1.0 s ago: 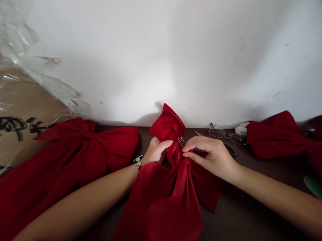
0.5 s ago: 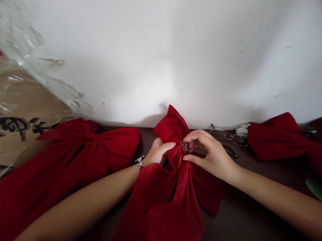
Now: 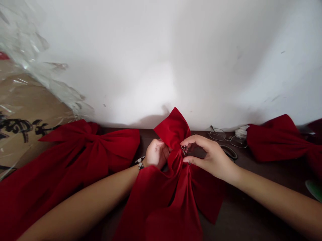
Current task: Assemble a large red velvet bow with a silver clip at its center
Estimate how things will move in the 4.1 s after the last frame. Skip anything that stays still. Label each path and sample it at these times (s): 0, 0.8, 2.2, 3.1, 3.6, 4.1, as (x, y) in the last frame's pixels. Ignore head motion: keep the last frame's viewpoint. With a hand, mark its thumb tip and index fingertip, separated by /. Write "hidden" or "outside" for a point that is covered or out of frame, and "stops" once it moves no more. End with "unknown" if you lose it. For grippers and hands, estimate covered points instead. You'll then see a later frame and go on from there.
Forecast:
large red velvet bow: (178, 170) (182, 172) (182, 164) (185, 167) (196, 177) (194, 177)
silver metal clip: (185, 150) (190, 156) (191, 145) (191, 148) (203, 155) (204, 158)
left hand: (165, 143)/(170, 144) (183, 149)/(183, 145) (166, 129)/(167, 130) (177, 139)/(174, 140) (188, 162)/(187, 162) (184, 153)/(176, 167)
right hand: (184, 159)/(183, 147) (187, 155)/(188, 152) (188, 154)/(188, 142) (190, 154)/(190, 147) (203, 161)/(204, 161) (204, 165)/(205, 161)

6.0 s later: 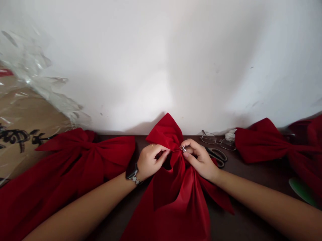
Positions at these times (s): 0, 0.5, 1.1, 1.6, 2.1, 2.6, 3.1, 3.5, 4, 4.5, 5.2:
silver metal clip: (184, 149) (183, 150) (182, 152) (182, 153) (181, 152) (181, 152) (180, 154) (180, 153) (178, 153) (178, 150) (181, 156)
right hand: (183, 152)/(183, 151) (183, 153)/(183, 150) (182, 157)/(181, 154) (182, 157)/(181, 154) (182, 157)/(181, 155) (182, 157)/(180, 153) (181, 158)/(179, 155) (181, 157)/(179, 155) (179, 158)/(177, 155) (180, 153)/(181, 151) (199, 135)/(200, 139)

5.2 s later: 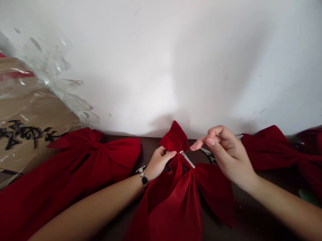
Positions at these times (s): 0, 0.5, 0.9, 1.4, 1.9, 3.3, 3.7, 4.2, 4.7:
silver metal clip: (187, 159) (183, 159) (180, 156) (183, 154) (183, 153) (180, 153) (181, 152) stops
right hand: (208, 139)/(209, 143) (186, 156)/(185, 149) (183, 162)/(184, 161) (186, 158)/(186, 158) (186, 157)/(185, 157) (187, 158)/(182, 159) (185, 158)/(188, 160) (187, 159)/(188, 159) (189, 159)/(189, 159)

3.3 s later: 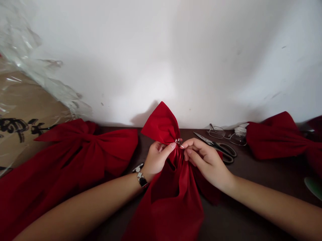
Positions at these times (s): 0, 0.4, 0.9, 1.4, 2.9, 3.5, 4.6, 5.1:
left hand: (177, 142)/(179, 144) (179, 145)/(180, 141) (178, 144)/(181, 139) (179, 144)/(181, 140) (177, 143)/(176, 144) (178, 145)/(179, 146) (180, 149)/(178, 146) (178, 145)/(175, 144)
right hand: (187, 149)/(182, 150) (185, 149)/(188, 151) (187, 150)/(188, 150) (189, 150)/(189, 150) (189, 154)/(188, 157) (189, 152)/(188, 153) (184, 149)/(189, 147) (191, 149)/(191, 148)

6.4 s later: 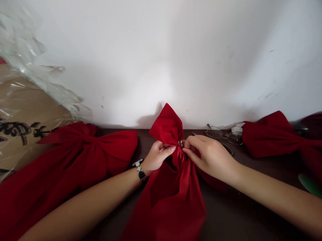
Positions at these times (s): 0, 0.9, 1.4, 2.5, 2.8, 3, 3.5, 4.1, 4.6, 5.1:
silver metal clip: (181, 143) (185, 150) (182, 142) (185, 149) (187, 150) (187, 149) (188, 145) (187, 146) (183, 145) (181, 143)
left hand: (179, 147)/(175, 148) (179, 152)/(179, 146) (175, 142)/(173, 141) (175, 145)/(173, 146) (165, 135)/(165, 131) (157, 128)/(156, 130) (162, 132)/(158, 136) (166, 137)/(167, 139) (179, 151)/(181, 150) (184, 156)/(176, 156)
right hand: (187, 148)/(190, 153) (185, 152)/(182, 149) (184, 146)/(180, 139) (184, 156)/(181, 146) (185, 155)/(184, 146) (185, 155)/(184, 144) (186, 151)/(186, 141) (186, 150)/(185, 141) (186, 151)/(185, 146) (185, 157)/(180, 155)

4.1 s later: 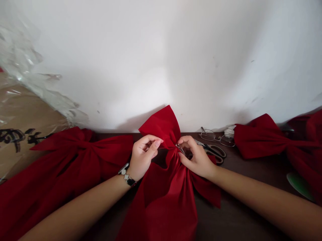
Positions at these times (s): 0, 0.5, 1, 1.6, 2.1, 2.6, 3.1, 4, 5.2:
silver metal clip: (181, 149) (177, 149) (175, 147) (176, 149) (181, 145) (183, 144) (182, 145) (180, 149) (179, 150)
left hand: (160, 141)/(162, 143) (173, 155)/(175, 154) (178, 160)/(170, 160) (171, 158)/(173, 160) (167, 154)/(169, 156) (165, 145)/(164, 145) (164, 145)/(165, 147) (163, 148)/(164, 150) (165, 149)/(166, 152)
right hand: (180, 154)/(179, 145) (180, 155)/(179, 150) (179, 160)/(173, 159) (180, 158)/(181, 152) (181, 150)/(179, 146) (183, 149)/(183, 145) (182, 150)/(181, 146) (180, 154)/(179, 151) (180, 155)/(178, 151)

